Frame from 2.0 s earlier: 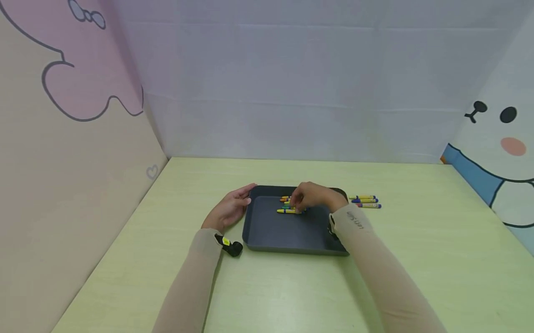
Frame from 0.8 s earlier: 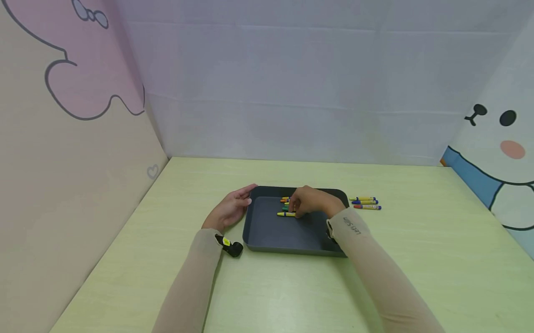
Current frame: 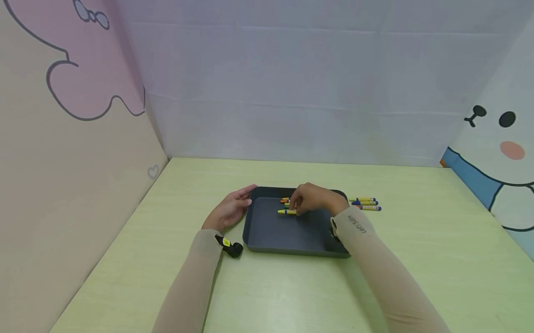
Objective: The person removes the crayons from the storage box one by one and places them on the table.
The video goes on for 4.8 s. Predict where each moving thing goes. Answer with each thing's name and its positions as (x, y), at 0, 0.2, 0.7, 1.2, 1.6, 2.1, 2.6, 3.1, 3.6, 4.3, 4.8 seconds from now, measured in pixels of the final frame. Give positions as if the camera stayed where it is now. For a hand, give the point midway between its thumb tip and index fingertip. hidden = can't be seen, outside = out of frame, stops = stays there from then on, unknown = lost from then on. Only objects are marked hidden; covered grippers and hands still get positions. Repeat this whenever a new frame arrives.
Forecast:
yellow crayon: (290, 212) (291, 210) (298, 205) (311, 203) (323, 203) (336, 202) (350, 202) (359, 202) (365, 208) stops
right hand: (292, 212) (293, 210) (301, 206) (314, 204) (326, 203) (340, 204) (354, 204) (362, 204) (369, 209) stops

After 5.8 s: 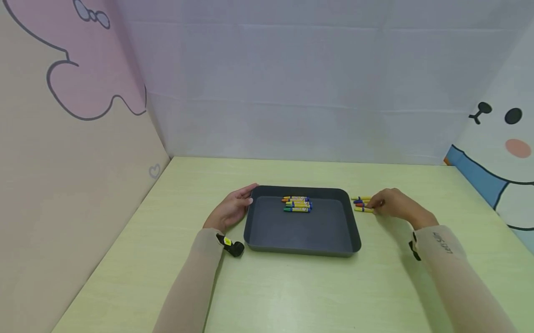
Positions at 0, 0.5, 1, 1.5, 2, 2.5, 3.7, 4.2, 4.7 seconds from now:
right hand: (369, 211) (367, 204) (359, 192) (340, 188) (319, 192) (305, 198) (298, 210) stops

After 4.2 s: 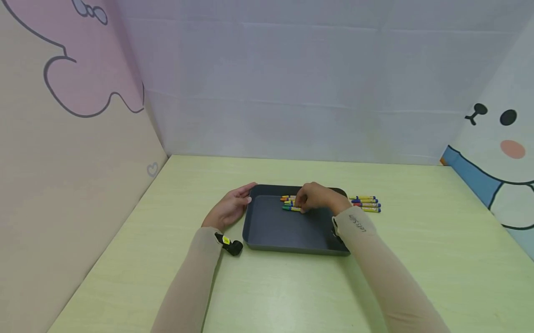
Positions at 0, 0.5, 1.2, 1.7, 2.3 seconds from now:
right hand: (297, 209) (296, 209) (297, 207) (305, 202) unknown

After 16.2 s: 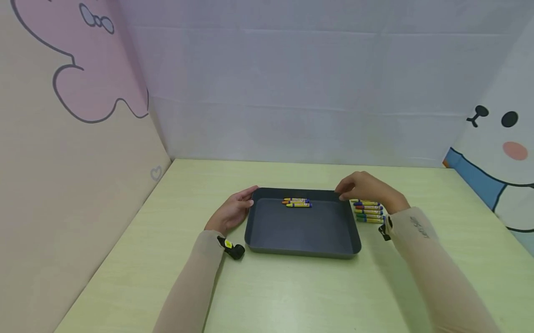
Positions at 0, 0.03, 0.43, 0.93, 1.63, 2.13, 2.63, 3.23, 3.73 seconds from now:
right hand: (336, 196) (335, 195) (323, 194) (310, 200) (302, 204) (300, 206) stops

